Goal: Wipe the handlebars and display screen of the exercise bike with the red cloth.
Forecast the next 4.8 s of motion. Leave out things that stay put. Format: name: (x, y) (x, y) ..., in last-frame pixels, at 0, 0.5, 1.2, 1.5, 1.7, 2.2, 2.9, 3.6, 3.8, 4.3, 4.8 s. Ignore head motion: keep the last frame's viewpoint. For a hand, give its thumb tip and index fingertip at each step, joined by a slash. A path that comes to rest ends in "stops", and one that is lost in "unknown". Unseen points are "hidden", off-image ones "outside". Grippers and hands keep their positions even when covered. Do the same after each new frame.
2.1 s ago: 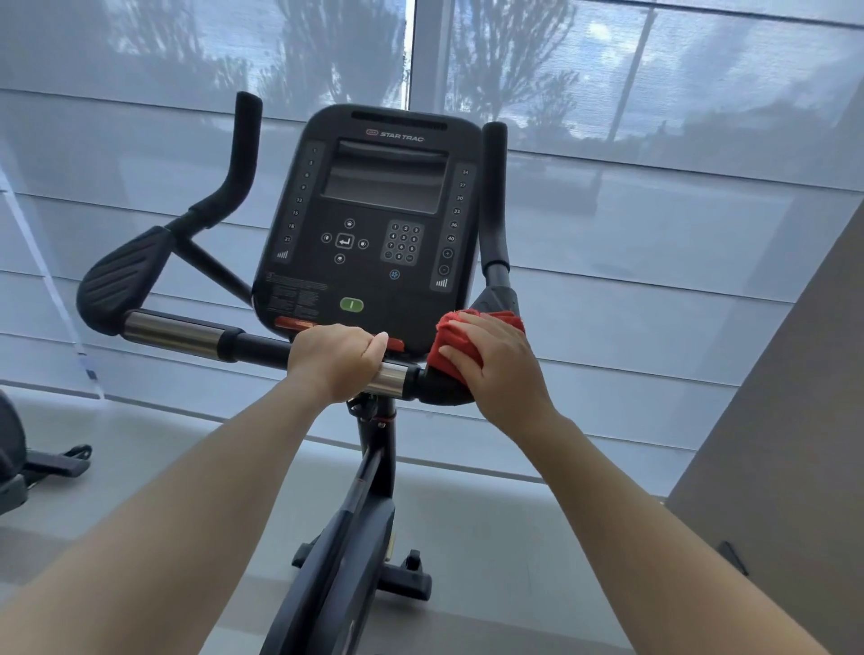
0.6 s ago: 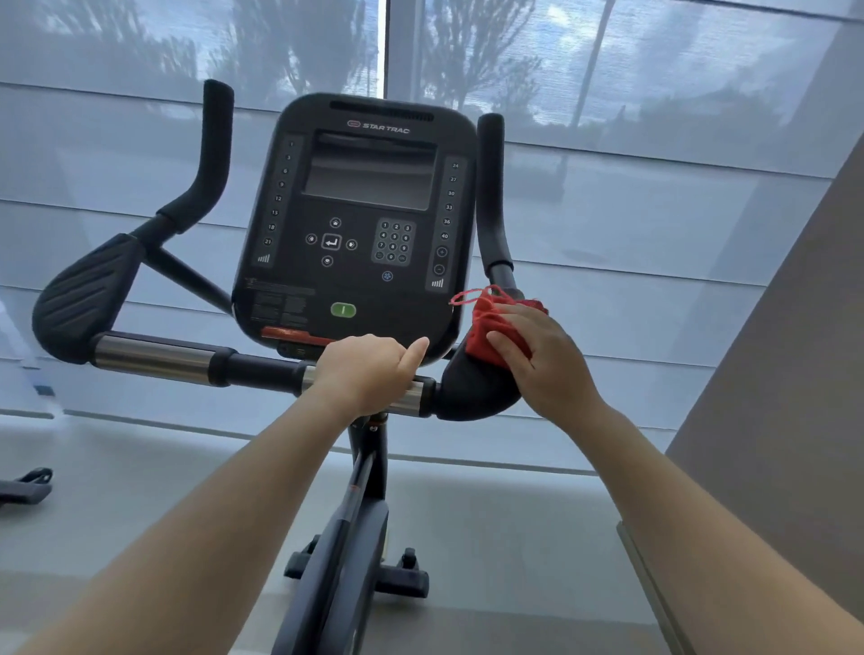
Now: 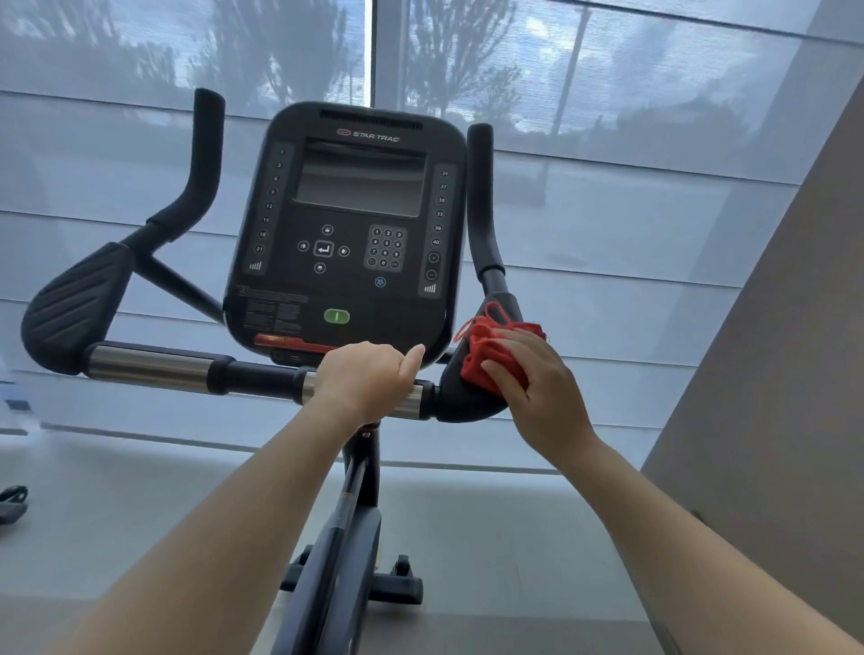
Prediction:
red cloth: (497, 351) (473, 308) (466, 329) (465, 346) (463, 349) (544, 314) (502, 357) (523, 336) (501, 322) (506, 341) (529, 231)
left hand: (416, 340)/(384, 388) (415, 341)/(384, 388) (405, 334)/(376, 380) (396, 334)/(374, 383) (396, 336)/(373, 385) (400, 339)/(377, 385) (403, 340)/(381, 386) (405, 341)/(384, 380) (406, 332)/(384, 367) (416, 336)/(394, 372) (434, 247)/(428, 271)
right hand: (488, 358)/(484, 341) (466, 301)/(466, 302) (444, 326)/(453, 328) (446, 366)/(439, 350) (449, 345)/(442, 335) (549, 298)/(537, 291) (499, 354)/(505, 328) (529, 323)/(528, 304) (511, 303)/(502, 293) (514, 329)/(506, 318) (553, 195)/(533, 210)

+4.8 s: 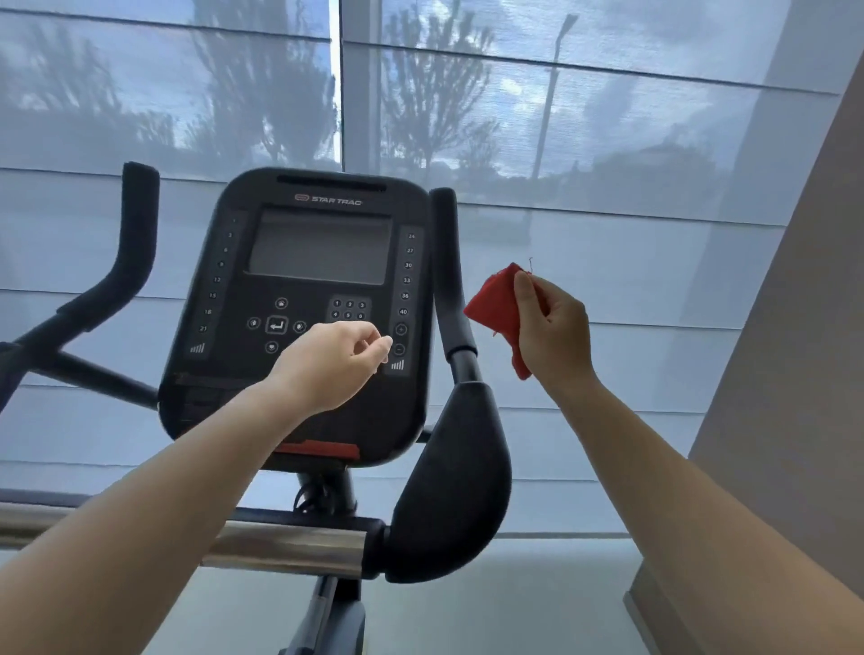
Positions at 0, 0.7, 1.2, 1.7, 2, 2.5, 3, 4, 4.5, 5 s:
red cloth: (499, 311) (446, 248) (450, 267) (451, 304) (454, 305) (456, 345) (484, 320) (448, 241) (433, 273) (463, 264)
left hand: (387, 335)/(382, 362) (426, 197)/(439, 181) (432, 201)/(441, 184) (421, 228)/(422, 200) (386, 342)/(381, 305) (381, 349)/(380, 312) stops
right hand: (523, 271)/(503, 286) (449, 241)/(457, 207) (451, 258)/(455, 229) (453, 292)/(454, 269) (459, 290)/(461, 272) (457, 325)/(462, 306) (474, 310)/(470, 287) (451, 226)/(460, 191) (423, 280)/(433, 230) (458, 255)/(463, 240)

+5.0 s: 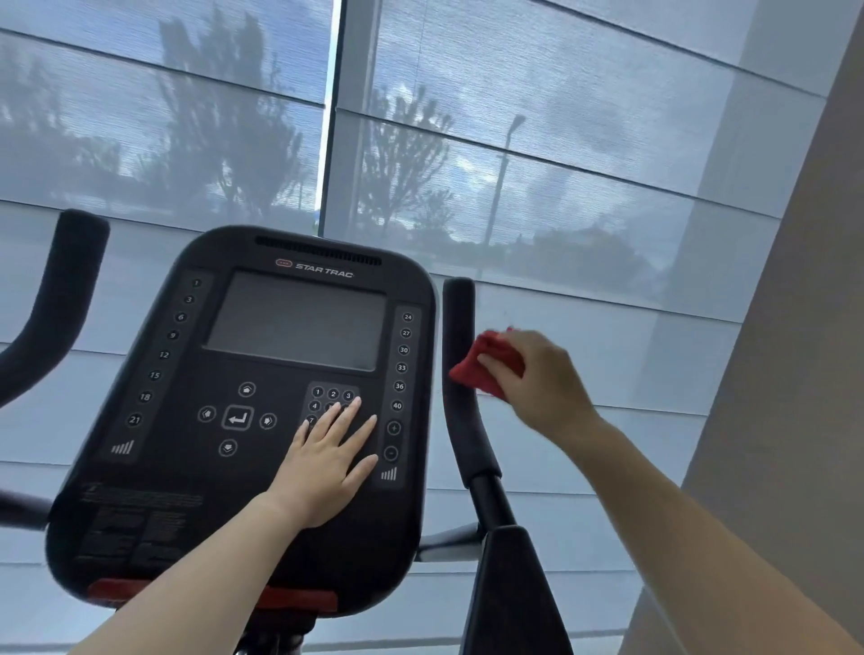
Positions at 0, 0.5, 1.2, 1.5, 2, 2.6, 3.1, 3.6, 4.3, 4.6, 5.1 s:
red cloth: (485, 365) (465, 443) (486, 450) (506, 455) (416, 377) (454, 353) (455, 361) (459, 390) (479, 425) (511, 459) (482, 468)
left hand: (372, 451)/(373, 408) (370, 453)/(372, 408) (458, 373)/(461, 335) (525, 452)/(527, 402) (414, 350)/(415, 349) (460, 328)/(447, 306) (469, 349)/(426, 310) (469, 379)/(470, 366) (492, 428)/(482, 365) (519, 455)/(536, 425) (474, 433)/(468, 391)
right hand: (483, 356)/(487, 337) (458, 443)/(440, 414) (534, 411)/(528, 392) (563, 394)/(553, 377) (497, 314)/(486, 290) (494, 282)/(463, 262) (515, 275)/(466, 267) (506, 273)/(459, 264) (569, 291)/(508, 283) (613, 327)/(556, 327) (495, 468)/(488, 434)

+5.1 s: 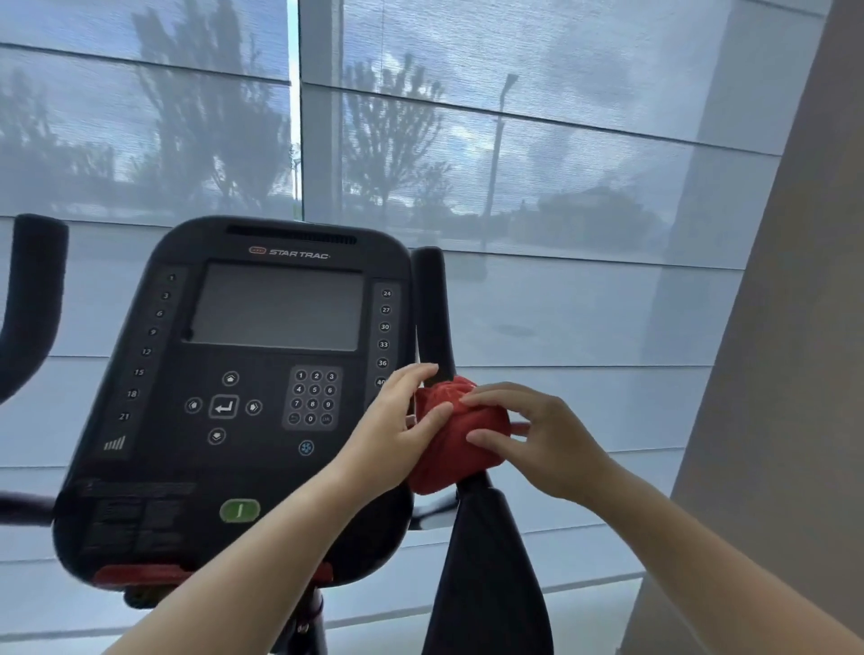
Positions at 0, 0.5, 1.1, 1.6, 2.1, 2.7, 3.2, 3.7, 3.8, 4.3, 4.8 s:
red cloth: (456, 435) (446, 435) (479, 305) (439, 313) (439, 335) (464, 402) (483, 457) (486, 436) (485, 372) (400, 267) (402, 258)
left hand: (447, 401)/(440, 360) (409, 413)/(405, 379) (415, 260)/(409, 220) (438, 254)/(441, 235) (436, 257)/(436, 237) (444, 256)/(435, 229) (360, 401)/(349, 367) (343, 433)/(329, 391) stops
right hand: (467, 433)/(458, 401) (434, 437)/(434, 384) (483, 291)/(483, 277) (449, 301)/(434, 266) (454, 324)/(436, 300) (471, 387)/(462, 376) (472, 448)/(468, 428) (481, 424)/(465, 405) (480, 359)/(472, 338) (383, 268)/(391, 245) (392, 246)/(405, 237)

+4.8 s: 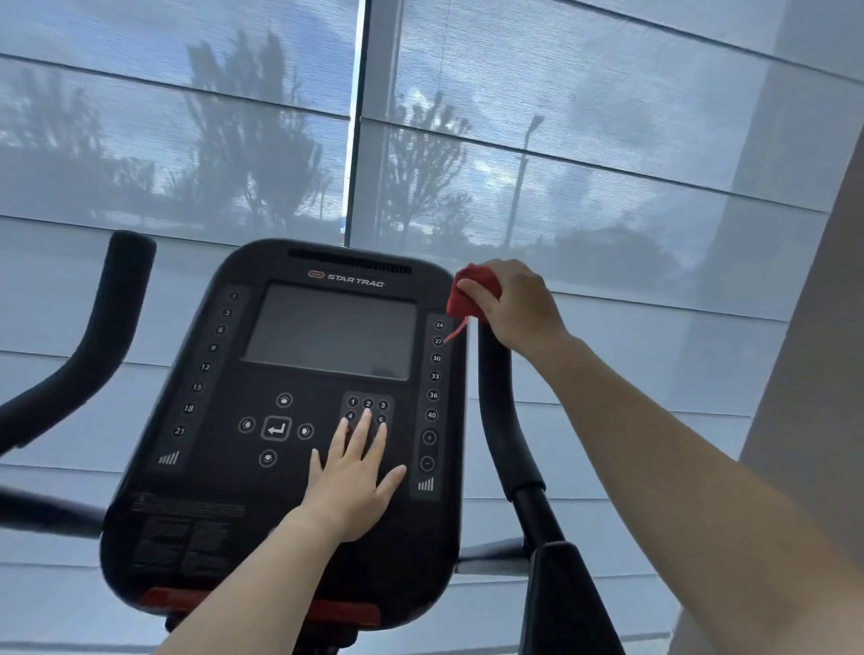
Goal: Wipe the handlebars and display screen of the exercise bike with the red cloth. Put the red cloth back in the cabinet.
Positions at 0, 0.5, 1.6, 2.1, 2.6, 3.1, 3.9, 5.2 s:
red cloth: (471, 293) (481, 303) (528, 484) (566, 598) (565, 617) (587, 640) hidden hidden
left hand: (398, 463)/(381, 420) (398, 463)/(381, 420) (403, 469)/(381, 422) (424, 485)/(404, 429) (425, 492)/(409, 440) (445, 521)/(424, 463) unknown
right hand: (462, 281)/(472, 272) (477, 300)/(480, 272) (526, 470)/(511, 450) (549, 583)/(534, 525) (545, 607)/(551, 539) outside/(579, 532) unknown

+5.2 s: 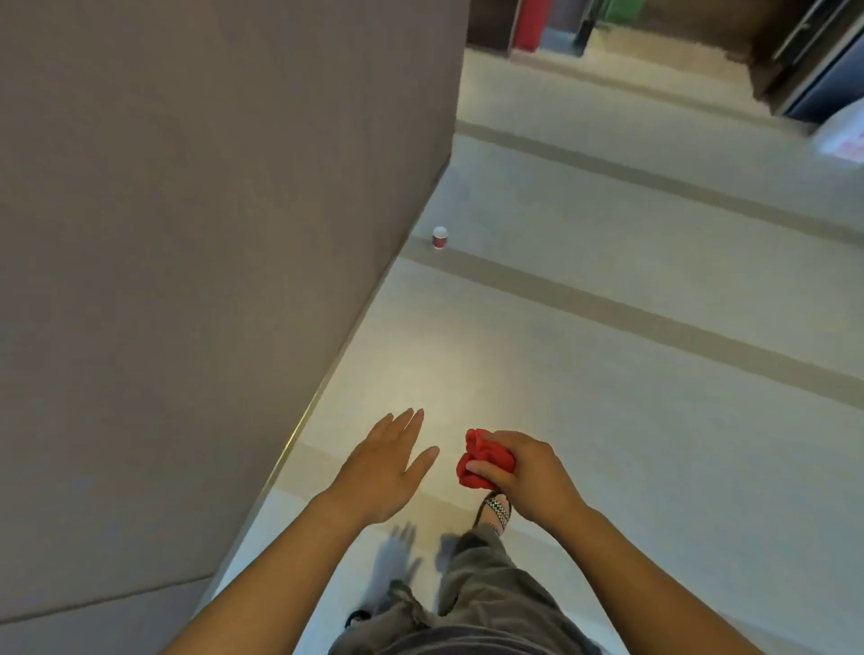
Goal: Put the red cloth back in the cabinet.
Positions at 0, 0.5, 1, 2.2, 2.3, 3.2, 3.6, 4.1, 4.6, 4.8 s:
red cloth: (483, 461) (687, 334) (729, 214) outside outside outside outside outside outside outside
left hand: (436, 446)/(422, 403) (671, 312)/(658, 286) (707, 184)/(694, 173) outside outside outside outside outside outside outside
right hand: (463, 461)/(469, 440) (679, 326)/(678, 321) (724, 207)/(722, 212) outside outside outside outside outside outside outside

